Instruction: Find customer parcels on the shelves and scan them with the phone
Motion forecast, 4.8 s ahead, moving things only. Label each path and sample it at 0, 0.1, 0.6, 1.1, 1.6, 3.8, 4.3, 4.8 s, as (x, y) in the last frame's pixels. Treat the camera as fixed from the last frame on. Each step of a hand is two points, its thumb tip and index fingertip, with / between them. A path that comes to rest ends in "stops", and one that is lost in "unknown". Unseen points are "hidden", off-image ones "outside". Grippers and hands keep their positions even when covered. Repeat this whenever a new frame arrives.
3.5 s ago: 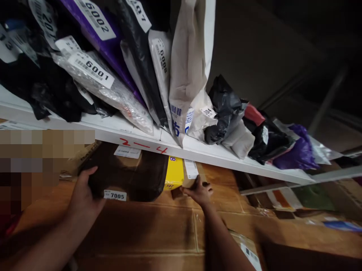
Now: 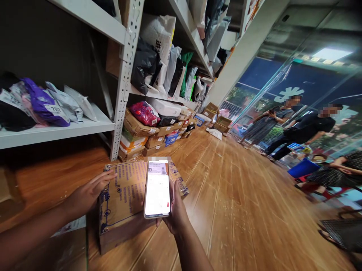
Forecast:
smartphone: (157, 188) (157, 188) (157, 188) (162, 204) (191, 229) outside outside outside
large cardboard box with blue print: (133, 199) (133, 200) (132, 200) (133, 199) (141, 199) (154, 180) stops
long flat cardboard box: (65, 242) (65, 242) (65, 242) (65, 242) (65, 242) (65, 243) (56, 246) (54, 247)
left hand: (105, 185)/(114, 180) (105, 185)/(115, 180) (106, 182)/(114, 179) (108, 179)/(115, 177) (105, 199)/(117, 182) outside/(69, 232) outside/(69, 228) outside/(67, 229)
right hand: (175, 178)/(152, 177) (175, 178)/(153, 176) (174, 177)/(154, 175) (163, 226)/(169, 185) (196, 246)/(203, 211) outside/(134, 265) outside outside

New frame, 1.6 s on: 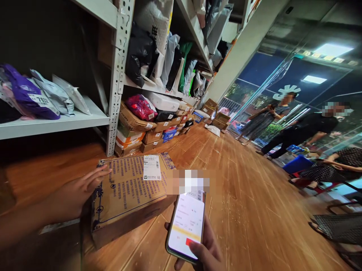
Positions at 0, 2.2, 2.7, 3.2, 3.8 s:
smartphone: (187, 224) outside outside outside outside
large cardboard box with blue print: (136, 194) (150, 175) stops
long flat cardboard box: (57, 242) (57, 239) (48, 241) (46, 243) (43, 243)
left hand: (97, 194)/(110, 178) outside/(62, 228) outside/(62, 224) outside/(60, 225) outside/(62, 224)
right hand: (190, 242)/(199, 206) outside/(127, 261) outside outside outside

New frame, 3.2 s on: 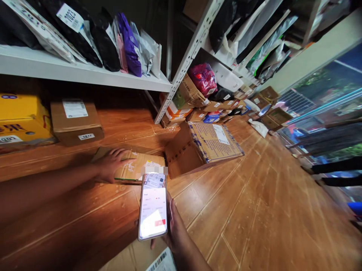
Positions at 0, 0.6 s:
left hand: (113, 180)/(134, 159) (120, 181)/(134, 159)
right hand: (171, 197)/(152, 189) (157, 226)/(155, 191)

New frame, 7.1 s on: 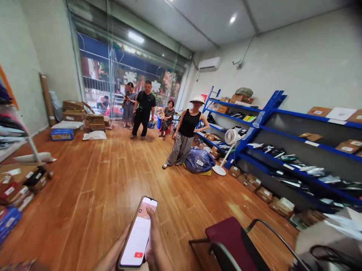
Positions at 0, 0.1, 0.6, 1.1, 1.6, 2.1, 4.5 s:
smartphone: (139, 232) (140, 208) (131, 183) (135, 176) (139, 172) (140, 170) (144, 164)
left hand: (128, 230)/(139, 221) (129, 204)/(135, 202) (124, 172)/(129, 180) (130, 171)/(130, 178) (136, 171)/(133, 172) (137, 173)/(132, 172) (141, 169)/(137, 166)
right hand: (149, 206)/(143, 215) (146, 188)/(145, 197) (139, 169)/(136, 176) (143, 162)/(138, 169) (142, 174)/(139, 165) (144, 168)/(140, 163) (155, 149)/(150, 154)

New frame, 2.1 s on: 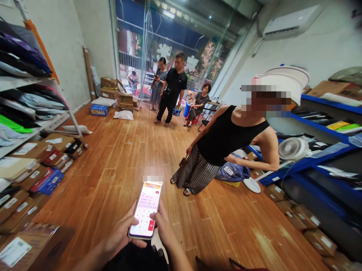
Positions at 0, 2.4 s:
smartphone: (146, 210) (152, 218)
left hand: (140, 219)/(137, 199) (144, 227)/(144, 200)
right hand: (151, 216)/(149, 196) (178, 205)/(166, 197)

